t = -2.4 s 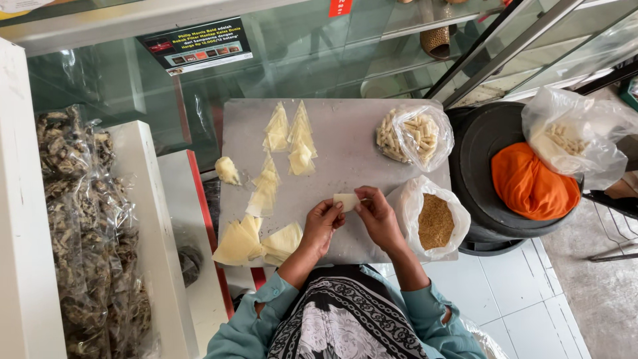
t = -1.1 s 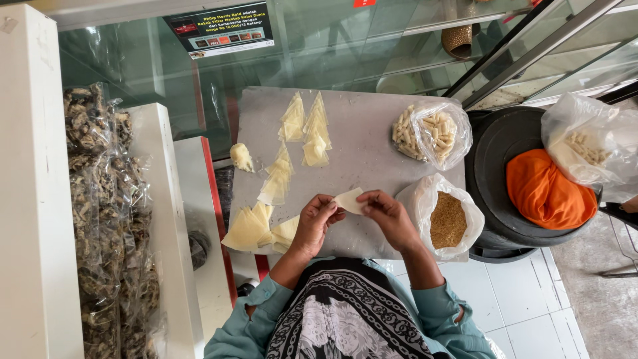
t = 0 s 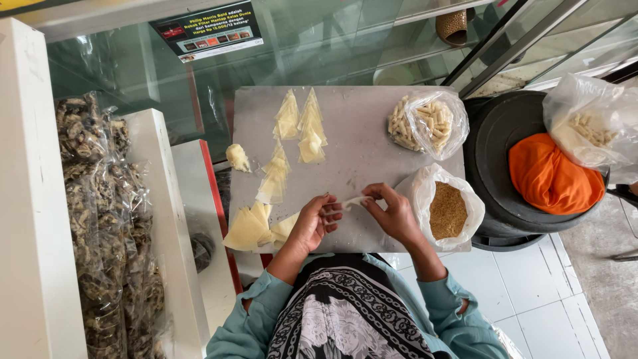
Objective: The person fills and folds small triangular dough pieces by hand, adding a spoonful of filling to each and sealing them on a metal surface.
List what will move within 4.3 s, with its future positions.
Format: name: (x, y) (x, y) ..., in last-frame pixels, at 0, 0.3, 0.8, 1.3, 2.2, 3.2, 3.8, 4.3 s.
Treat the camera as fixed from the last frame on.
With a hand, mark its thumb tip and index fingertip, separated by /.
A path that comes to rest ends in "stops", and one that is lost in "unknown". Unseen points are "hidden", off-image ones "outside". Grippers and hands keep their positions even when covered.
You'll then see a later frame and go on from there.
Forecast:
thin triangular dough wrapper: (355, 201) (359, 175) (349, 198) stops
left hand: (325, 197)/(333, 200) (319, 198)/(323, 198) (339, 222)/(340, 211) (341, 228)/(343, 217) (341, 226)/(343, 214) (332, 218)/(332, 210) (332, 215)/(330, 205) (333, 213)/(331, 204)
right hand: (364, 203)/(367, 192) (365, 182)/(368, 177) (349, 223)/(349, 215) (400, 218)/(396, 206) (436, 212)/(439, 193) (347, 205)/(358, 186) (351, 203)/(350, 194) (358, 203)/(358, 194)

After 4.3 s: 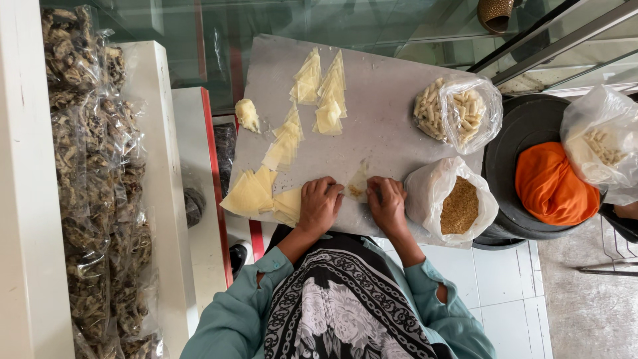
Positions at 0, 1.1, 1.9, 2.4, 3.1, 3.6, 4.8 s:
right hand: (369, 190)/(371, 181) (445, 208)/(453, 195) (362, 189)/(364, 174) (388, 186)/(392, 182) (370, 207)/(372, 198) (367, 203)/(362, 195) (371, 197)/(370, 190)

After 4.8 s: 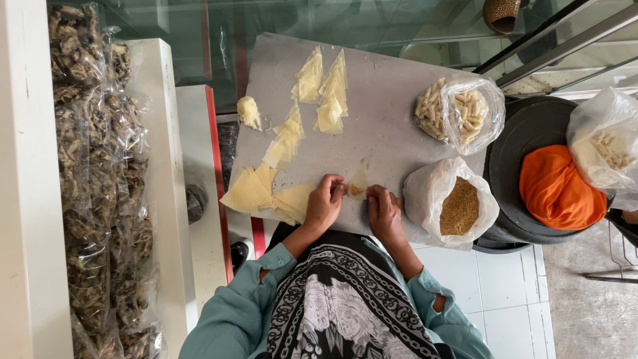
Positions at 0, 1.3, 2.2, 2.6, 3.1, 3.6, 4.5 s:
left hand: (341, 186)/(340, 180) (349, 191)/(351, 174) (352, 197)/(354, 189) (349, 194)/(353, 187) (353, 186)/(353, 180) (353, 190)/(354, 184) (354, 188)/(351, 185)
right hand: (372, 197)/(371, 190) (362, 198)/(366, 191) (363, 201)/(361, 191) (359, 200)/(361, 190) (362, 188)/(365, 182) stops

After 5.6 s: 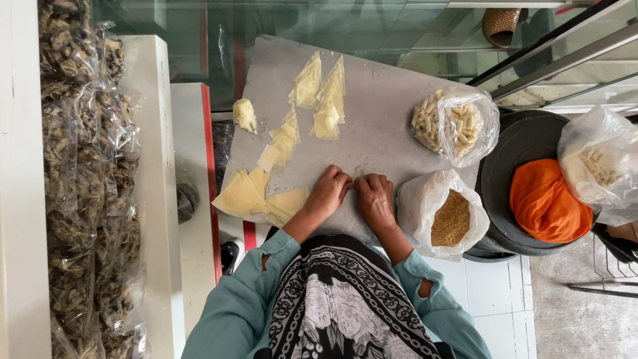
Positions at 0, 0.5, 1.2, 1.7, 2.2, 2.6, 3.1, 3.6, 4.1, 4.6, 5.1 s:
thin triangular dough wrapper: (355, 177) (354, 177) (354, 160) (357, 151) (360, 148) hidden hidden hidden hidden hidden hidden
thin triangular dough wrapper: hidden hidden hidden hidden hidden hidden hidden (331, 130) (386, 137) (355, 184) (355, 183)
left hand: (350, 184)/(349, 181) (351, 180)/(350, 177) (329, 169)/(329, 165) (326, 172)/(325, 167) (319, 140)/(313, 130) (324, 134)/(323, 122) (319, 129)/(319, 123) (318, 127)/(324, 120) (320, 131)/(321, 124) (344, 193)/(338, 186) (347, 192)/(341, 189)
right hand: (359, 188)/(357, 183) (361, 188)/(358, 178) (360, 164)/(371, 136) (355, 170)/(363, 146) (361, 156)/(367, 141) (438, 144)/(445, 135) (330, 165)/(333, 146) (348, 131)/(346, 127) (393, 142)/(392, 142) (425, 202)/(430, 195) (439, 221)/(451, 204)

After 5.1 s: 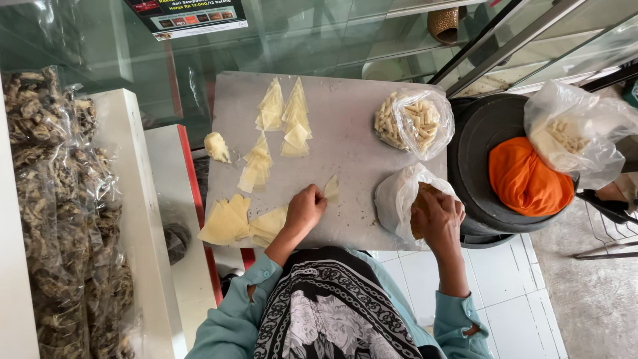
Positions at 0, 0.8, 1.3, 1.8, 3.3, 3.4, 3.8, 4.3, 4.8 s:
right hand: (417, 212)/(423, 194) (419, 207)/(429, 196) (358, 202)/(372, 189) (329, 201)/(327, 188) (339, 204)/(339, 201) (338, 207)/(338, 203) (338, 208)/(338, 204) (341, 210)/(338, 203) (343, 205)/(344, 197)

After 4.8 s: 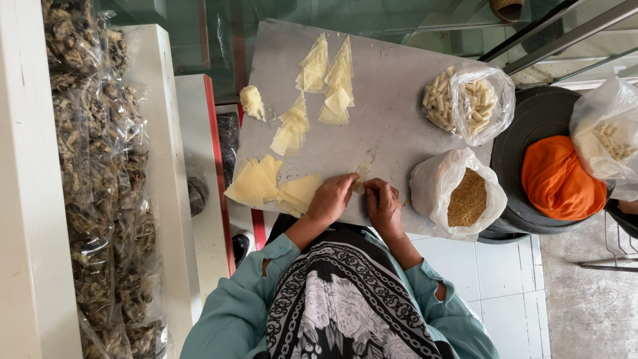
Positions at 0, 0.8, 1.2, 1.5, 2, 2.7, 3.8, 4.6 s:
right hand: (369, 190)/(371, 182) (364, 189)/(364, 183) (362, 192)/(363, 186) (359, 195)/(360, 186) (363, 192)/(362, 184) (366, 192)/(365, 184) (362, 188)/(361, 181) (360, 185)/(358, 180)

